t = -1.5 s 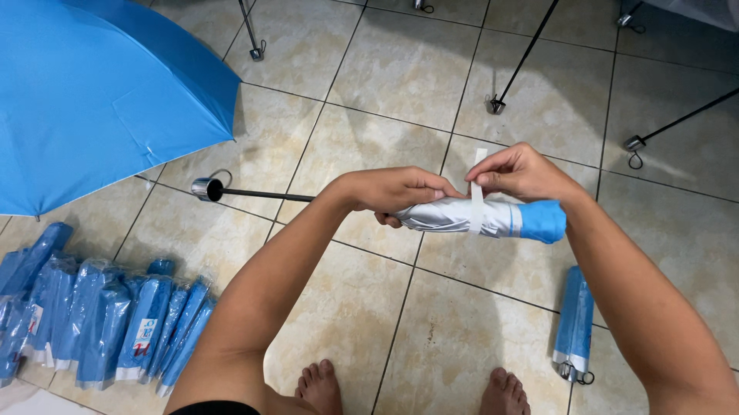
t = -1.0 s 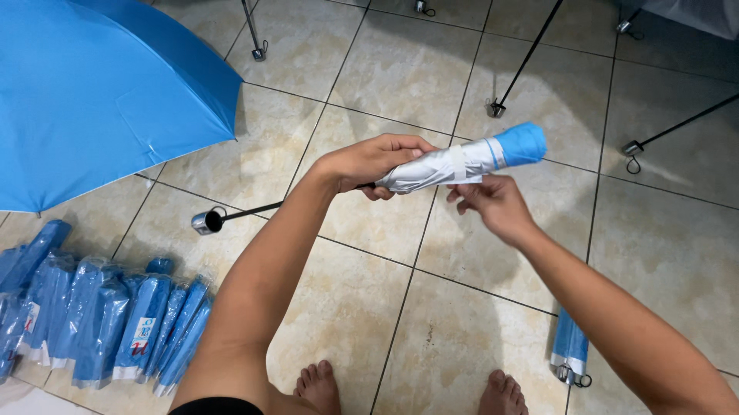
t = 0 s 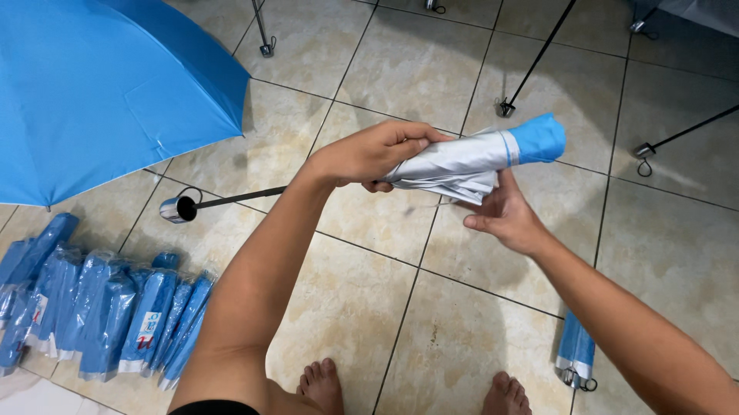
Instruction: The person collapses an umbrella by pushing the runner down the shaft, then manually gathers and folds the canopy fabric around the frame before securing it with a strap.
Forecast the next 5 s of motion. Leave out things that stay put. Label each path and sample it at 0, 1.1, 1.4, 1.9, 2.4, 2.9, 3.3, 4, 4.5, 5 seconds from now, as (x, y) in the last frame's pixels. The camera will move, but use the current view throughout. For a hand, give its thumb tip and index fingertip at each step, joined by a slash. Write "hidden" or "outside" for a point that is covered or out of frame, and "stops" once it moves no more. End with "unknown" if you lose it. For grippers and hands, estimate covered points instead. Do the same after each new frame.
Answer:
folded blue and silver umbrella: (448, 163) (440, 203) (447, 216) (439, 192) (430, 163) (425, 159) (426, 170) (447, 180) (452, 176) (469, 158)
left hand: (421, 142)/(444, 147) (423, 182)/(437, 192) (432, 192)/(448, 207) (422, 169)/(436, 182) (414, 151)/(424, 154) (412, 149)/(423, 152) (419, 156)/(429, 165) (430, 169)/(444, 182) (445, 159)/(456, 172) (450, 186)/(446, 171)
right hand: (454, 219)/(473, 147) (464, 159)/(468, 137) (466, 168)/(465, 160) (470, 191)/(460, 172) (449, 185)/(453, 184) (461, 175)/(451, 173) (453, 166)/(457, 172) (507, 182)/(500, 126) (495, 162)/(496, 157) (523, 140)/(524, 133)

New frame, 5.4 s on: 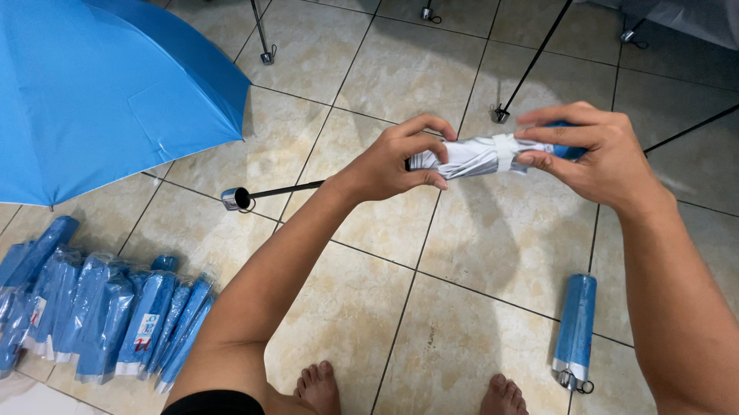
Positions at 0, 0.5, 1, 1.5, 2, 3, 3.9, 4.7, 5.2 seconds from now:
folded blue and silver umbrella: (465, 157) (470, 154) (481, 131) (480, 125) (479, 124) (474, 139) (481, 142) (482, 158) (491, 181)
left hand: (447, 184)/(442, 166) (443, 156)/(432, 169) (447, 151)/(449, 147) (450, 145)/(446, 140) (427, 130)/(433, 143) (423, 121)/(431, 125) (468, 183)/(468, 165) (496, 188)/(507, 166) (507, 202)/(489, 202)
right hand: (520, 163)/(515, 136) (525, 147)/(530, 142) (540, 136)/(555, 137) (534, 133)/(547, 136) (531, 132)/(542, 131) (541, 126)/(547, 128) (517, 117)/(526, 114) (462, 162)/(500, 80) (477, 153)/(475, 140)

